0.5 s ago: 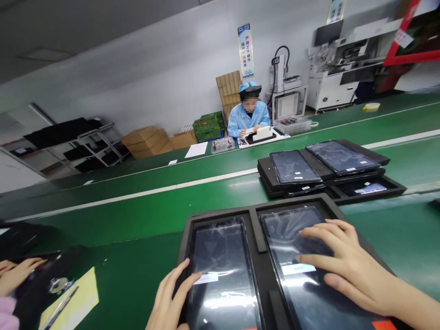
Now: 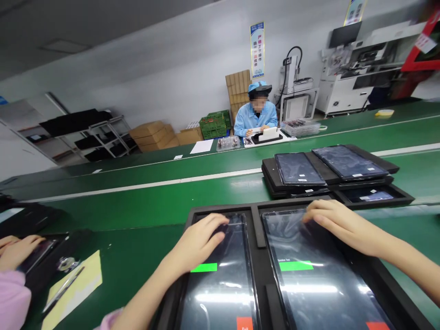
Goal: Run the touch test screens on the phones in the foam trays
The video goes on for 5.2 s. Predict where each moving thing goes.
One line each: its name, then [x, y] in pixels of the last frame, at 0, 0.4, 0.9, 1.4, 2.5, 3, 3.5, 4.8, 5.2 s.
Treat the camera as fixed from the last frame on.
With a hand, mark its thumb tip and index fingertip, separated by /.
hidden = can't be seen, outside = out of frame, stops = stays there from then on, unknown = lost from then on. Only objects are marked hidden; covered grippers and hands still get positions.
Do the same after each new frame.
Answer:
left hand: [223, 233]/[228, 225] [247, 234]/[245, 225] [234, 237]/[236, 233] [226, 213]/[231, 223] [228, 215]/[237, 210] [231, 222]/[239, 210] [235, 216]/[238, 217] [243, 229]/[240, 219] [236, 269]/[240, 215]
right hand: [314, 218]/[304, 229] [299, 224]/[289, 218] [316, 221]/[308, 229] [315, 207]/[303, 218] [300, 213]/[323, 205] [298, 219]/[305, 207] [326, 218]/[313, 216] [350, 238]/[333, 235] [324, 256]/[311, 223]

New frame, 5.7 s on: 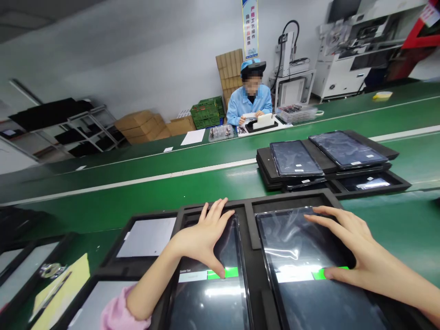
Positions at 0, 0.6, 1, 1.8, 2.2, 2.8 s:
left hand: [228, 286]/[233, 213] [243, 249]/[240, 248] [242, 233]/[242, 245] [240, 229]/[239, 238] [236, 226]/[241, 229] [230, 214]/[231, 221]
right hand: [323, 258]/[309, 221] [347, 234]/[340, 239] [347, 232]/[342, 242] [349, 234]/[333, 229] [347, 235]/[334, 230] [345, 235]/[335, 228]

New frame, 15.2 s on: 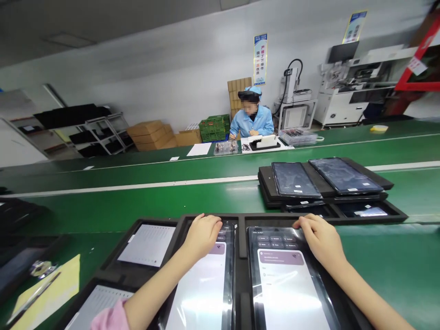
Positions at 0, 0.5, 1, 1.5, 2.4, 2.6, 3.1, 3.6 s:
left hand: [219, 222]/[223, 227] [223, 223]/[215, 230] [222, 222]/[213, 228] [219, 247]/[220, 231] [233, 251]/[234, 234] [233, 246]/[233, 232] [233, 244]/[233, 233] [217, 283]/[233, 226]
right hand: [301, 218]/[294, 232] [286, 223]/[300, 234] [286, 238]/[291, 228] [286, 251]/[279, 222] [327, 260]/[320, 263] [327, 259]/[319, 259] [326, 257]/[317, 259] [302, 262]/[298, 234]

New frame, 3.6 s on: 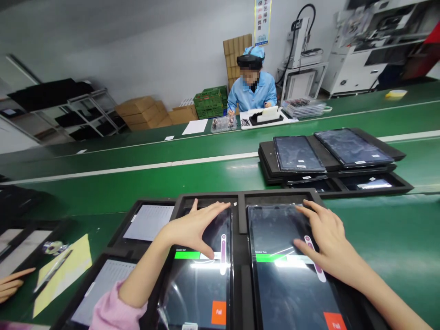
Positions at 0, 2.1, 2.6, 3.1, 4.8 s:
black foam tray with two tablets: [242, 261] hidden hidden [260, 259] [263, 268]

